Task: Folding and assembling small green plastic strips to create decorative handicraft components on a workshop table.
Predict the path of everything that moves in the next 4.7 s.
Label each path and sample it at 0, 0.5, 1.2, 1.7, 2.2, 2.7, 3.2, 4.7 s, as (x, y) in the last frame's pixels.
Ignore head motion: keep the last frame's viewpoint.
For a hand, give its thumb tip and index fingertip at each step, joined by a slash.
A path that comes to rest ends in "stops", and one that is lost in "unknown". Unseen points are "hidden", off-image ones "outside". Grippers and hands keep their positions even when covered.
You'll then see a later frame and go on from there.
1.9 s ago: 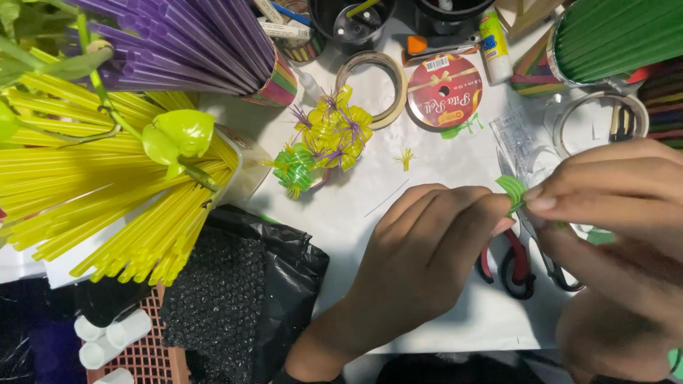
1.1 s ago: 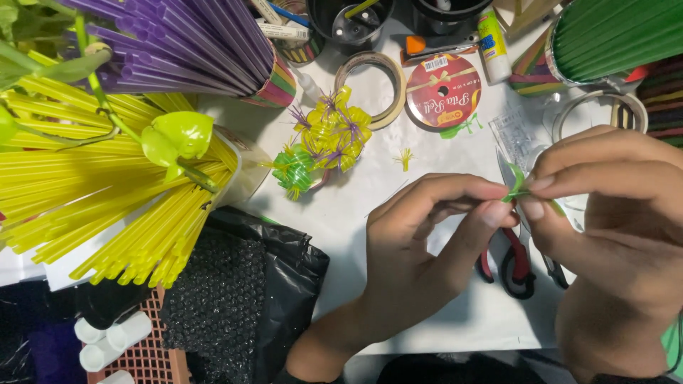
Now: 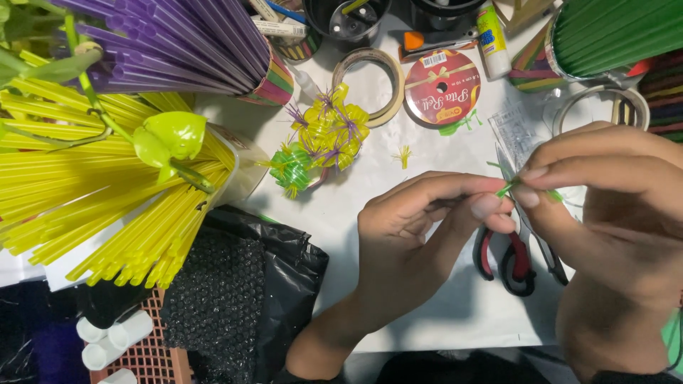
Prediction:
curved green plastic straw piece: (504, 187) (502, 162) (491, 154) (486, 156) (480, 159) (508, 177) (509, 174) (517, 169)
curved green plastic straw piece: (553, 194) (543, 178) (503, 203) (535, 133) (551, 126) (567, 160) (540, 172) (553, 186)
left hand: (489, 201)/(496, 189) (479, 186)/(493, 172) (468, 185)/(468, 173) (475, 189)/(490, 150) (487, 186)/(468, 145) (497, 211)/(483, 190) (497, 210)/(485, 180) (498, 201)/(500, 177)
right hand: (509, 184)/(534, 176) (504, 168)/(527, 162) (485, 200)/(506, 187) (491, 150)/(530, 144) (542, 159)/(537, 143) (536, 185)/(575, 171) (524, 192)/(587, 149) (538, 179)/(539, 164)

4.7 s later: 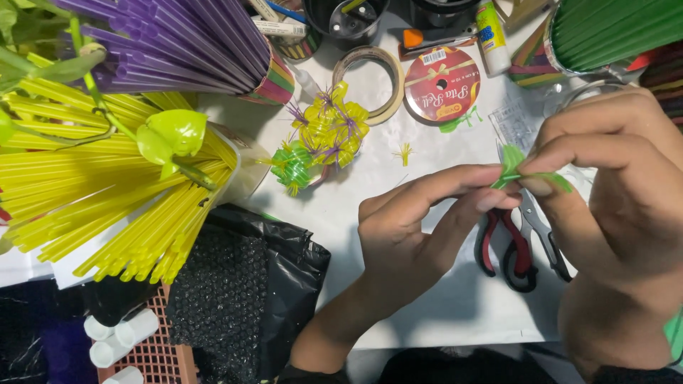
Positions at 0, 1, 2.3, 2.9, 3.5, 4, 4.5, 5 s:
curved green plastic straw piece: (510, 162) (502, 163) (494, 151) (486, 153) (488, 148) (490, 147) (492, 145) (495, 150)
curved green plastic straw piece: (547, 179) (532, 170) (516, 159) (511, 151) (512, 152) (514, 153) (521, 150) (523, 155)
left hand: (492, 194)/(494, 171) (487, 188)/(494, 169) (481, 177)/(485, 162) (479, 172)/(477, 160) (485, 175)/(481, 161) (480, 170)/(472, 156) (480, 167)/(477, 155) (482, 172)/(482, 166)
right hand: (532, 172)/(534, 157) (513, 159)/(521, 152) (494, 148)/(516, 152) (494, 140)/(518, 146) (497, 132)/(518, 144) (498, 138)/(513, 145) (498, 140)/(512, 139) (500, 144)/(515, 149)

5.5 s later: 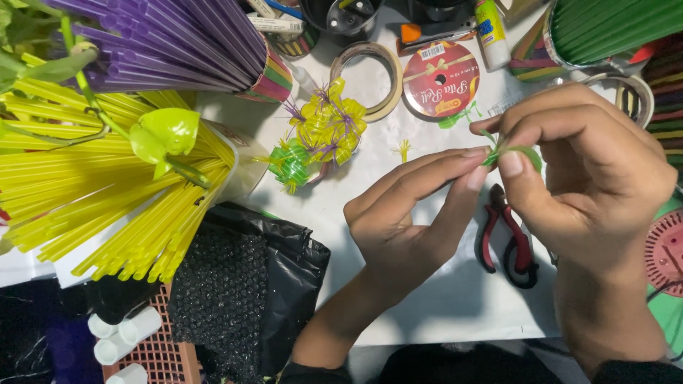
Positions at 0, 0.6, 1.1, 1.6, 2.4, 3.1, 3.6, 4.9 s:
curved green plastic straw piece: (492, 150) (491, 144) (489, 145) (484, 135) (485, 139) (492, 141) (494, 142) (496, 147)
curved green plastic straw piece: (525, 154) (520, 151) (517, 152) (509, 145) (509, 160) (519, 147) (525, 152) (525, 164)

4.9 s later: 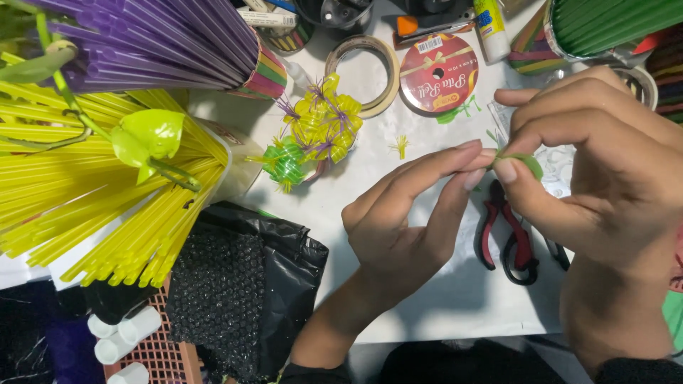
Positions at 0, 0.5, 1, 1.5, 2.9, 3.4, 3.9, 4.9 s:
curved green plastic straw piece: (494, 145) (492, 141) (487, 140) (487, 139) (479, 136) (480, 136) (478, 135) (487, 141)
curved green plastic straw piece: (525, 162) (518, 161) (517, 154) (521, 145) (509, 140) (506, 147) (501, 145) (513, 158)
left hand: (470, 169)/(473, 150) (467, 162)/(461, 136) (466, 161)/(462, 140) (473, 164)/(466, 140) (470, 162)/(451, 134) (469, 162)/(453, 134) (470, 165)/(449, 134) (473, 166)/(464, 143)
right hand: (496, 152)/(513, 148) (499, 139)/(510, 142) (496, 139)/(511, 140) (494, 135)/(510, 139) (495, 121)/(508, 129) (495, 136)/(501, 138) (492, 133)/(504, 132) (501, 152)/(498, 146)

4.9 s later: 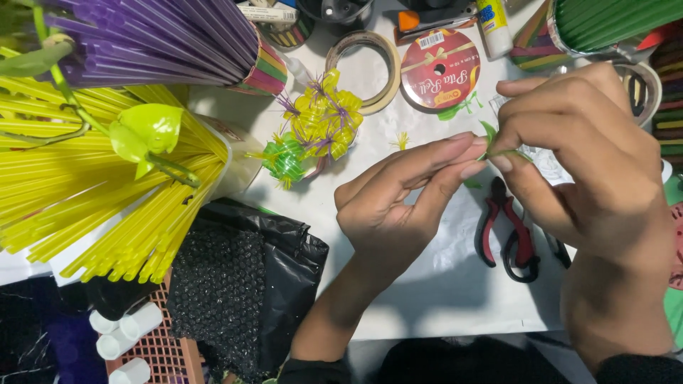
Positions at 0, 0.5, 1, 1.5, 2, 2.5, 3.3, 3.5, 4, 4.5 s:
curved green plastic straw piece: (489, 137) (480, 126) (477, 132) (474, 138) (471, 143) (518, 162) (492, 141) (485, 142) (482, 142) (491, 138)
curved green plastic straw piece: (515, 154) (506, 150) (490, 164) (495, 175) (482, 171) (497, 186) (454, 149) (450, 148) (448, 146) (455, 138)
left hand: (474, 162)/(466, 139) (476, 160)/(453, 138) (480, 163)/(469, 136) (477, 171)/(461, 151) (470, 177)/(450, 140) (481, 177)/(465, 138) (463, 153)/(464, 141) (459, 153)/(461, 141) (451, 147)/(456, 134) (450, 148)/(462, 131)
right hand: (503, 148)/(500, 142) (496, 140)/(503, 127) (509, 169)/(499, 159) (507, 167)/(503, 165) (503, 188)/(495, 165) (533, 175)/(515, 129) (498, 139)/(500, 114) (501, 132)/(505, 120) (495, 137)/(504, 128) (505, 125)/(521, 102)

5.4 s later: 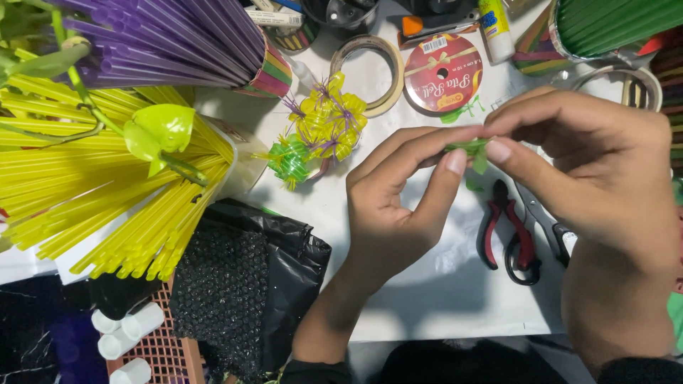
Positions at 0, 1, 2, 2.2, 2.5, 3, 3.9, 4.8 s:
curved green plastic straw piece: (479, 158) (491, 154) (491, 166) (491, 167) (492, 168) (495, 165) (472, 167) (499, 165)
curved green plastic straw piece: (459, 147) hidden hidden hidden hidden hidden (451, 162) hidden
left hand: (459, 153)/(478, 133) (466, 163)/(462, 115) (465, 162)/(471, 152) (465, 163)/(471, 154) (463, 165)/(473, 155) (462, 171)/(477, 161) (455, 162)/(447, 151) (490, 174)/(492, 147)
right hand: (489, 147)/(494, 133) (491, 163)/(494, 135) (493, 179)/(504, 149) (495, 179)/(503, 150) (496, 178)/(504, 149) (494, 172)/(507, 146) (463, 216)/(474, 131) (496, 150)/(506, 146)

